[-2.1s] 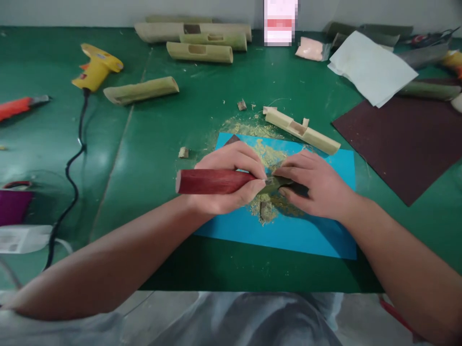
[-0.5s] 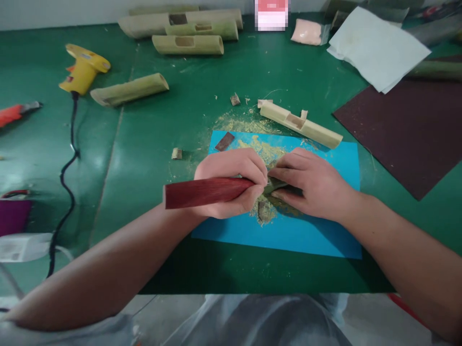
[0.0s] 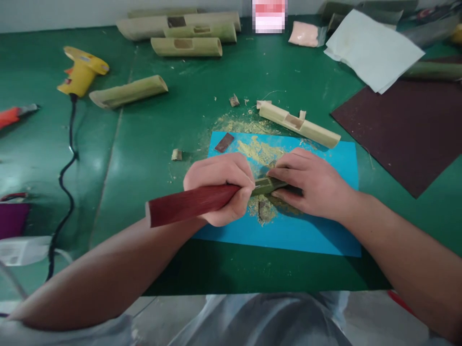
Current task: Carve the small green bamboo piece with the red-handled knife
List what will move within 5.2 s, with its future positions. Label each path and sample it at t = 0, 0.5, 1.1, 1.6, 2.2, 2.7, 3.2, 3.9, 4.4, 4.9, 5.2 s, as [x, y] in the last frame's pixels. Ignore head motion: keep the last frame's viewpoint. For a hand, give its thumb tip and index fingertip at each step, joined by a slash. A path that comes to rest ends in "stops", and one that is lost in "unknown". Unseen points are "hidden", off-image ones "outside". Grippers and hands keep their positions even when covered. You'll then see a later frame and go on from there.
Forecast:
red-handled carving knife: [204, 201] [209, 195] [214, 188] [214, 188] [186, 174] [207, 176] [202, 168] [208, 170] [203, 171] [204, 174] [215, 174]

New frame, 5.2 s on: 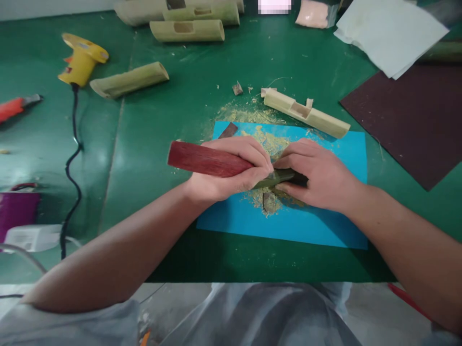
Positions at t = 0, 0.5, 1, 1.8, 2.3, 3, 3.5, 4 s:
red-handled carving knife: [219, 162] [215, 161] [224, 156] [231, 154] [233, 142] [222, 144] [257, 159] [352, 101]
small green bamboo piece: [269, 180] [269, 177] [276, 173] [275, 169] [272, 166] [268, 165] [274, 175] [255, 172]
left hand: [267, 176]/[269, 177] [271, 161]/[268, 167] [279, 158]/[269, 162] [271, 151]/[269, 163] [271, 143]/[266, 159] [274, 133]/[268, 150] [277, 148]/[271, 106] [271, 155]/[271, 130]
right hand: [278, 181]/[275, 176] [277, 181]/[276, 174] [279, 177]/[281, 175] [278, 176]/[280, 173] [279, 173]/[281, 174] [274, 172]/[277, 169] [273, 170]/[278, 121] [331, 99]/[311, 87]

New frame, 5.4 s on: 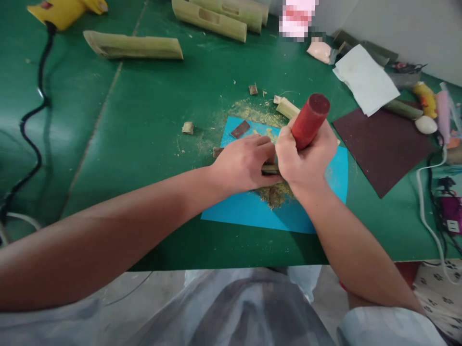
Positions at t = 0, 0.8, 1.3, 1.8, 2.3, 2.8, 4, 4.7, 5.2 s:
red-handled carving knife: [306, 125] [318, 137] [345, 137] [328, 137] [329, 123] [335, 137] [327, 125] [295, 125] [251, 111]
left hand: [280, 170]/[273, 160] [279, 174]/[270, 163] [279, 175]/[270, 162] [276, 171]/[270, 161] [275, 169]/[269, 161] [275, 171]/[273, 159] [282, 171]/[273, 154] [310, 136]/[294, 132] [250, 97]/[253, 97]
right hand: [277, 120]/[288, 139] [280, 124]/[297, 145] [339, 110]/[320, 141] [310, 118]/[306, 137] [295, 113]/[297, 136] [307, 119]/[305, 143] [301, 106]/[302, 134] [279, 138]/[281, 140] [281, 171]/[283, 165]

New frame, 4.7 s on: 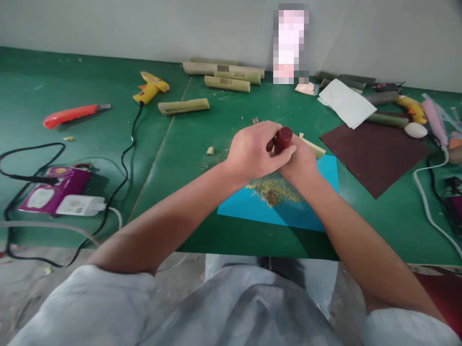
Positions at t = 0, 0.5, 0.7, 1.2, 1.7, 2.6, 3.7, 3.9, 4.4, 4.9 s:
red-handled carving knife: [282, 141] [249, 135] [251, 141] [254, 155] [257, 158] [257, 157] [253, 161] [246, 159] [241, 155] [251, 157]
left hand: [290, 147]/[279, 146] [246, 128]/[251, 126] [266, 141]/[252, 138] [267, 161]/[265, 153] [270, 166]/[269, 155] [268, 161]/[269, 154] [284, 163]/[276, 170] [278, 160]/[268, 168] [270, 155]/[265, 166] [281, 163]/[276, 166]
right hand: [273, 151]/[275, 153] [279, 177]/[281, 173] [282, 179]/[281, 171] [284, 176]/[280, 170] stops

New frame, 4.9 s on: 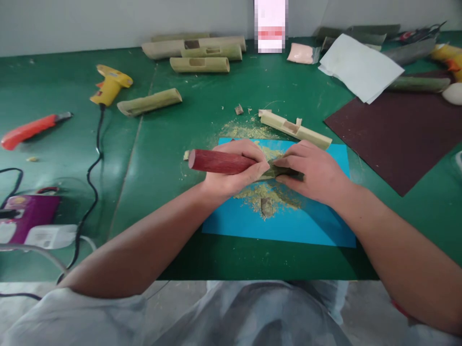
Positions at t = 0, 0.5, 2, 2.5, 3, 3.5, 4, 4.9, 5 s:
red-handled carving knife: [229, 163] [234, 165] [221, 171] [219, 163] [234, 164] [224, 164] [212, 159] [236, 162] [235, 162]
left hand: [270, 168]/[265, 171] [278, 174]/[268, 171] [260, 165]/[251, 175] [263, 160]/[258, 171] [279, 173]/[268, 171] [269, 164]/[254, 174] [254, 156]/[246, 171] [281, 173]/[269, 171] [281, 172]/[269, 170]

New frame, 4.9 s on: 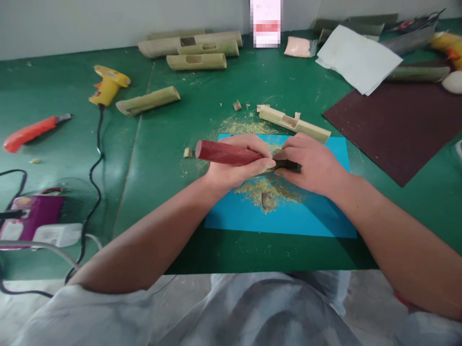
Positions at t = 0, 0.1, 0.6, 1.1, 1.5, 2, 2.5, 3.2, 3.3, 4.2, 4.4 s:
red-handled carving knife: [235, 156] [234, 156] [233, 153] [232, 154] [232, 153] [227, 155] [217, 153] [236, 153] [235, 152] [214, 145] [221, 143]
small green bamboo piece: [274, 166] [273, 166] [272, 167] [271, 167] [271, 166] [268, 166] [264, 167] [273, 167] [271, 166] [263, 166] [263, 166]
left hand: [280, 165]/[269, 165] [280, 164]/[269, 164] [277, 162]/[268, 162] [275, 161]/[268, 162] [275, 163]/[267, 163] [269, 157]/[258, 167] [259, 150]/[245, 165] [279, 162]/[269, 164] [276, 158]/[266, 164] [261, 143]/[251, 159] [244, 146]/[258, 155]

